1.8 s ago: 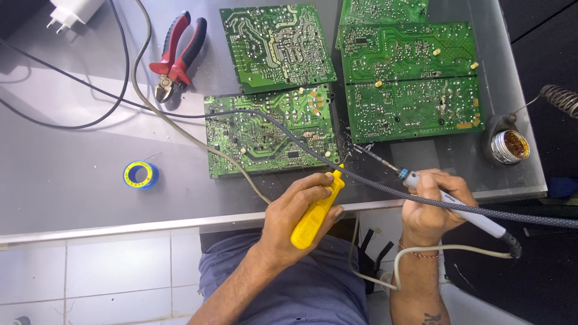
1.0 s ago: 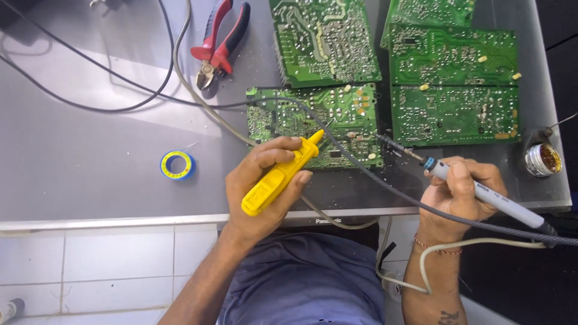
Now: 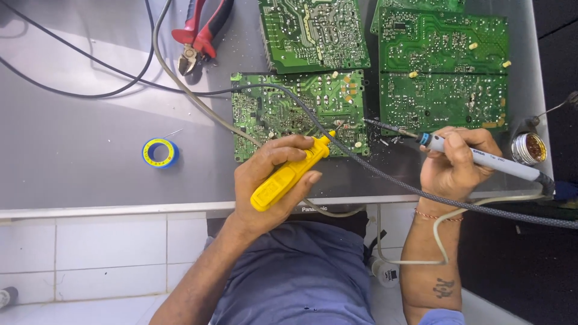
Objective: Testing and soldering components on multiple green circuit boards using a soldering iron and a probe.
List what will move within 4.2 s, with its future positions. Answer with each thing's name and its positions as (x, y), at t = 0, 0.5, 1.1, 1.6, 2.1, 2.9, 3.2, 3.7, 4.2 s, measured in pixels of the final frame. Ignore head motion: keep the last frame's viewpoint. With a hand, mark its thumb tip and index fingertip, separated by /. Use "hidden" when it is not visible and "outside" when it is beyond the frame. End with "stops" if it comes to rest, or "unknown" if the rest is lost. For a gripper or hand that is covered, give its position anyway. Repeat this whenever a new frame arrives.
yellow desoldering pump: (291, 173) (267, 167) (251, 164) (252, 165) (255, 167) (254, 165) (245, 160) (246, 162) (293, 177)
grey soldering iron: (457, 150) (456, 91) (443, 94) (437, 62) (447, 76) (435, 80) (434, 81) (439, 81) (446, 83)
left hand: (319, 178)/(304, 159) (294, 166)/(277, 152) (278, 162)/(261, 148) (278, 162)/(261, 149) (280, 163)/(263, 151) (275, 161)/(262, 149) (261, 156)/(250, 147) (261, 156)/(249, 150) (318, 180)/(308, 165)
right hand: (450, 139)/(452, 147) (451, 75)/(452, 86) (433, 81)/(435, 92) (430, 48)/(429, 56) (438, 60)/(439, 72) (418, 71)/(420, 75) (415, 73)/(416, 78) (419, 72)/(419, 77) (425, 73)/(426, 77)

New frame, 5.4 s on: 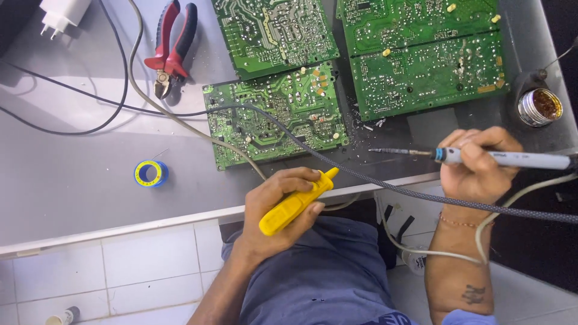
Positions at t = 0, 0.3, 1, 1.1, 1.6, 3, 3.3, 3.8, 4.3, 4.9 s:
yellow desoldering pump: (297, 203) (311, 200) (312, 199) (312, 199) (307, 204) (197, 114) (199, 119) (184, 120) (173, 124) (174, 122)
grey soldering iron: (473, 156) (468, 163) (459, 167) (459, 166) (464, 166) (419, 71) (414, 68) (395, 56) (383, 58) (380, 47)
left hand: (323, 206)/(311, 190) (337, 203)/(327, 189) (337, 201)/(326, 186) (338, 202)/(326, 186) (334, 208)/(322, 193) (233, 110)/(215, 94) (233, 114)/(215, 100) (213, 114)/(201, 101) (199, 117)/(194, 110) (199, 113)/(193, 108)
right hand: (466, 146)/(468, 148) (457, 152)/(457, 155) (441, 154)/(445, 157) (440, 154)/(444, 157) (453, 155)/(454, 158) (411, 62)/(409, 62) (407, 60)/(409, 62) (391, 41)/(396, 43) (377, 44)/(384, 49) (374, 34)/(380, 37)

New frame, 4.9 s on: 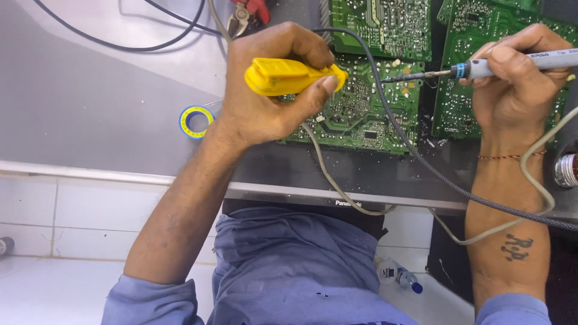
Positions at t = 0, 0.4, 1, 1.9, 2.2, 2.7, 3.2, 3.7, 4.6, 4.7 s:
yellow desoldering pump: (294, 78) (297, 75) (298, 82) (301, 81) (309, 80) (310, 81) (310, 83) stops
grey soldering iron: (490, 67) (478, 84) (491, 92) (512, 82) (522, 75) (538, 89) (524, 107) (523, 107) (501, 87) (497, 92)
left hand: (334, 78)/(322, 68) (335, 77)/(325, 68) (337, 88)/(324, 82) (338, 86)/(326, 76) (344, 86)/(331, 72) (347, 87)/(332, 75) (346, 88)/(331, 75) stops
right hand: (492, 51)/(493, 57) (473, 70)/(475, 74) (488, 81)/(489, 80) (509, 69)/(507, 74) (526, 67)/(524, 73) (538, 74)/(534, 85) (510, 96)/(511, 98) (507, 98)/(506, 99) (478, 74)/(481, 78) (476, 80)/(478, 80)

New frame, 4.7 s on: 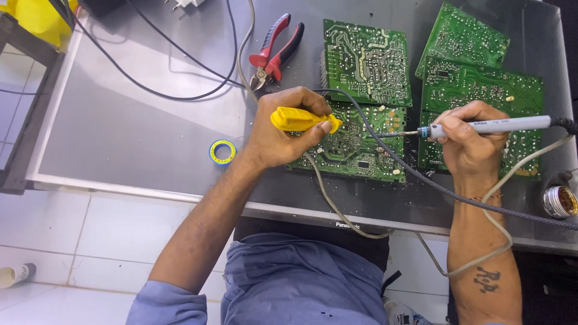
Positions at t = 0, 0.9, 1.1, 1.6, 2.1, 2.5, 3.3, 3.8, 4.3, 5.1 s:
grey soldering iron: (462, 129) (448, 126) stops
right hand: (445, 120)/(446, 120) (433, 114)/(435, 120) (430, 114)/(433, 119) (429, 113)/(431, 119) (426, 113)/(428, 118) (427, 114)/(429, 118) stops

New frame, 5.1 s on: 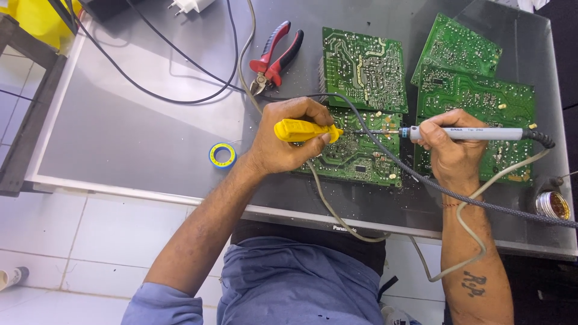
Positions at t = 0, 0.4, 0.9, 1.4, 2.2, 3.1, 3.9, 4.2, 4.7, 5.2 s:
yellow desoldering pump: (307, 132) (306, 132) (305, 130) (306, 131) (307, 131) (306, 129) (309, 129) (310, 131) (310, 129) (326, 106)
grey soldering iron: (439, 133) (439, 133) (439, 134) (441, 133) (442, 133) (452, 135) (471, 135) (466, 129) (453, 135) (462, 134)
left hand: (328, 139)/(324, 126) (328, 139)/(326, 126) (326, 137)/(325, 124) (328, 137)/(324, 124) (329, 138)/(325, 126) (329, 131)/(322, 124) (332, 133)/(325, 124) (333, 133)/(327, 126) (333, 132)/(326, 125) (354, 109)/(344, 106)
right hand: (425, 123)/(427, 126) (424, 123)/(426, 126) (426, 123)/(428, 126) (428, 122)/(429, 126) (428, 122)/(429, 127) (433, 125)/(433, 128) (457, 125)/(458, 125) (449, 118)/(453, 122) (438, 124)/(438, 128) (448, 123)/(450, 126)

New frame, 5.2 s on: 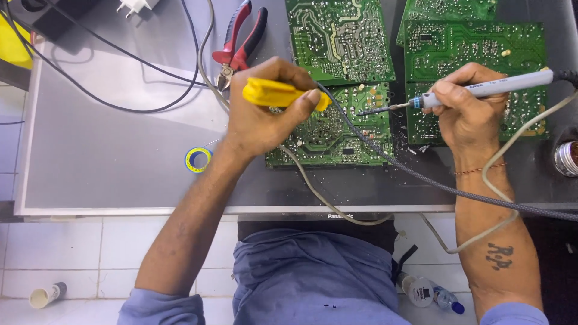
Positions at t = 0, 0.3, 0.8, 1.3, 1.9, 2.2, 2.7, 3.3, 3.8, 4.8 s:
yellow desoldering pump: (285, 95) (283, 96) (285, 113) (297, 125) stops
grey soldering iron: (455, 96) (451, 100) (448, 102) (446, 103) (446, 103) (445, 103) (445, 103) (448, 102) (445, 100) (443, 102)
left hand: (316, 93)/(307, 91) (313, 96)/(307, 91) (315, 114)/(306, 111) (325, 126)/(315, 121) (325, 128)/(314, 123) stops
right hand: (437, 86)/(441, 89) (435, 90)/(437, 92) (426, 92)/(427, 95) stops

